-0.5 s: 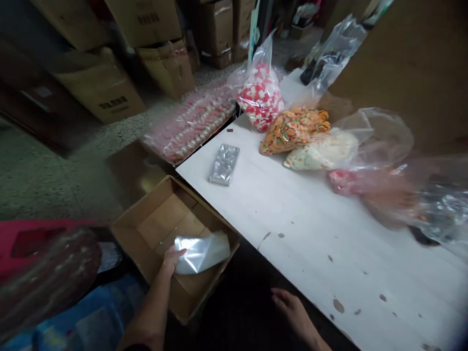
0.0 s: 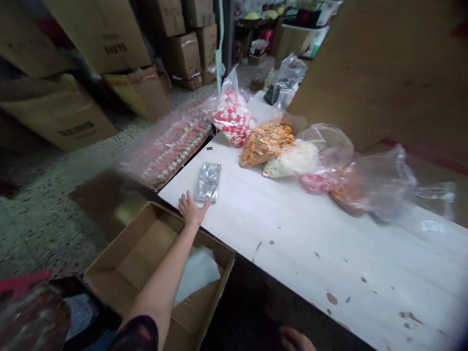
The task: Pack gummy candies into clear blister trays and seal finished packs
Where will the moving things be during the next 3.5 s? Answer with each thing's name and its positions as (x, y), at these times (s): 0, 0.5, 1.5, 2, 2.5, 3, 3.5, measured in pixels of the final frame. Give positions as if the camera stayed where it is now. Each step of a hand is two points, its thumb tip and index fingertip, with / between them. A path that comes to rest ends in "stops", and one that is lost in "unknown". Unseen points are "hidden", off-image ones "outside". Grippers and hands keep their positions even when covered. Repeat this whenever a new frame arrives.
stack of clear blister trays: (208, 182) (264, 226) outside outside outside outside outside
left hand: (208, 201)/(188, 191) (273, 237)/(262, 213) outside outside outside/(450, 283) outside outside/(445, 277)

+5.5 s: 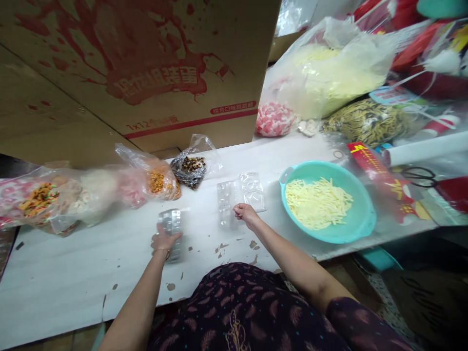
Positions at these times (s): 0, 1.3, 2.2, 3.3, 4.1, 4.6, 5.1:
stack of clear blister trays: (170, 234) (154, 250) (154, 250) (228, 245) (229, 262) (230, 281) (238, 274)
clear blister tray: (227, 205) (213, 220) (231, 199) stops
clear blister tray: hidden hidden hidden hidden (274, 271) (274, 238) (274, 239)
left hand: (183, 231)/(159, 224) (209, 216)/(198, 206) (200, 206)/(180, 200) (223, 235)/(230, 237) (246, 261)/(241, 248) (235, 272)/(231, 268) (239, 265)/(241, 262)
right hand: (234, 208)/(236, 211) (219, 222)/(221, 223) (237, 217)/(232, 205) (228, 250)/(226, 244) (271, 269)/(271, 272) (280, 237)/(279, 234) (249, 271)/(246, 260)

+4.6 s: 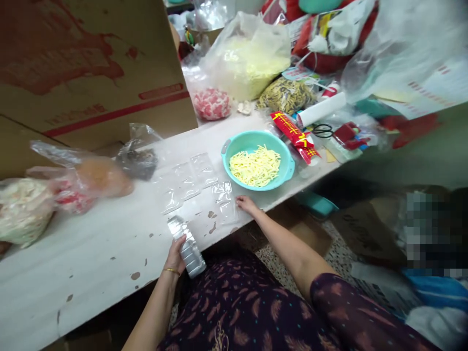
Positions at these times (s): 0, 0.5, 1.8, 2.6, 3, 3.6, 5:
stack of clear blister trays: (187, 246) (190, 237) (183, 238) (172, 252) (148, 264) (154, 260) (100, 295)
left hand: (188, 235)/(187, 235) (189, 227)/(194, 227) (185, 229)/(188, 225) (173, 239)/(178, 235) (151, 252)/(149, 245) (158, 248)/(166, 242) (113, 279)/(91, 279)
right hand: (232, 201)/(232, 200) (201, 231)/(199, 224) (207, 226)/(203, 221) (172, 250)/(173, 250) (186, 233)/(188, 234) (173, 246)/(173, 244) (164, 218)/(162, 214)

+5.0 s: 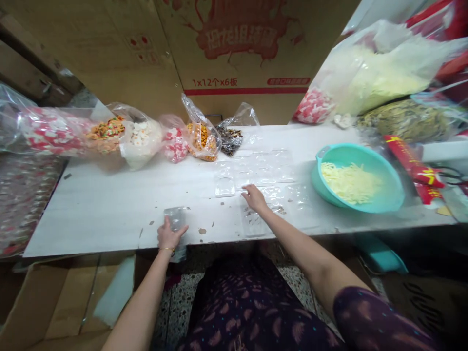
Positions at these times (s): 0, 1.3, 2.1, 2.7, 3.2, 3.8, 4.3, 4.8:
stack of clear blister trays: (175, 232) (172, 216) (172, 216) (172, 216) (167, 213) (199, 209) (209, 212) (191, 219)
clear blister tray: (252, 217) (263, 226) (251, 211) (258, 212) stops
left hand: (187, 225)/(167, 216) (263, 219)/(263, 221) (248, 212)/(235, 206) (211, 214)/(191, 209) (178, 215)/(153, 205) (202, 211)/(206, 204) (209, 209)/(214, 213) (199, 215)/(196, 205)
right hand: (242, 193)/(240, 189) (274, 220)/(271, 223) (291, 243)/(286, 241) (291, 237)/(286, 236) (308, 212)/(317, 207) (212, 215)/(213, 209) (208, 214)/(208, 211) (214, 222)/(217, 226)

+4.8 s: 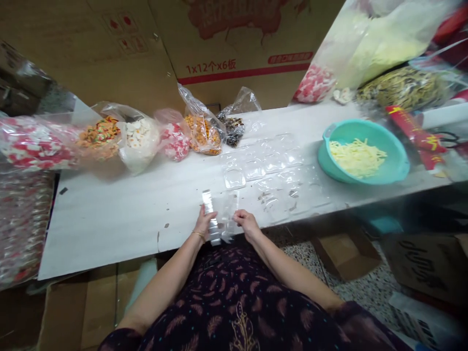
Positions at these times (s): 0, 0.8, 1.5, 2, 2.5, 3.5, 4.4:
stack of clear blister trays: (211, 216) (211, 222) (215, 223) (211, 224) (190, 225) (200, 222) (166, 225)
clear blister tray: (229, 214) (253, 205) stops
left hand: (216, 211)/(209, 202) (214, 216)/(213, 211) (207, 210)/(224, 216) (213, 214)/(218, 209) (197, 217)/(194, 213) (200, 210)/(211, 214) (170, 218)/(172, 220)
right hand: (233, 216)/(236, 219) (249, 230)/(245, 215) (214, 221)/(214, 220) (212, 221)/(212, 221) (233, 216)/(231, 219) (198, 220)/(198, 220) (210, 182)/(209, 170)

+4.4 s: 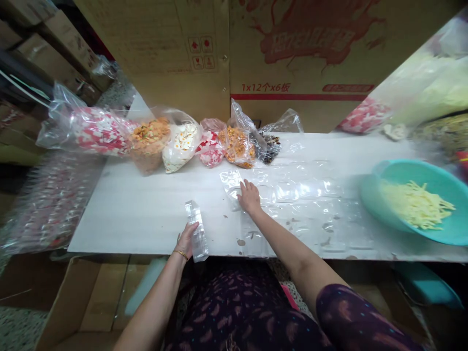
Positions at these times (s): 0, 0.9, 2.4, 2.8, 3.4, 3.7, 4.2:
stack of clear blister trays: (196, 230) (198, 233) (211, 222) (180, 220) (184, 229) (202, 229) (211, 235)
left hand: (198, 223)/(198, 225) (200, 226)/(199, 227) (211, 212)/(218, 214) (184, 212)/(183, 210) (185, 219)/(188, 221) (192, 216)/(208, 220) (200, 221)/(218, 229)
right hand: (239, 194)/(240, 183) (245, 196)/(246, 184) (210, 221)/(207, 221) (222, 190)/(220, 193) (213, 208)/(215, 196) (195, 230)/(196, 230) (208, 234)/(207, 233)

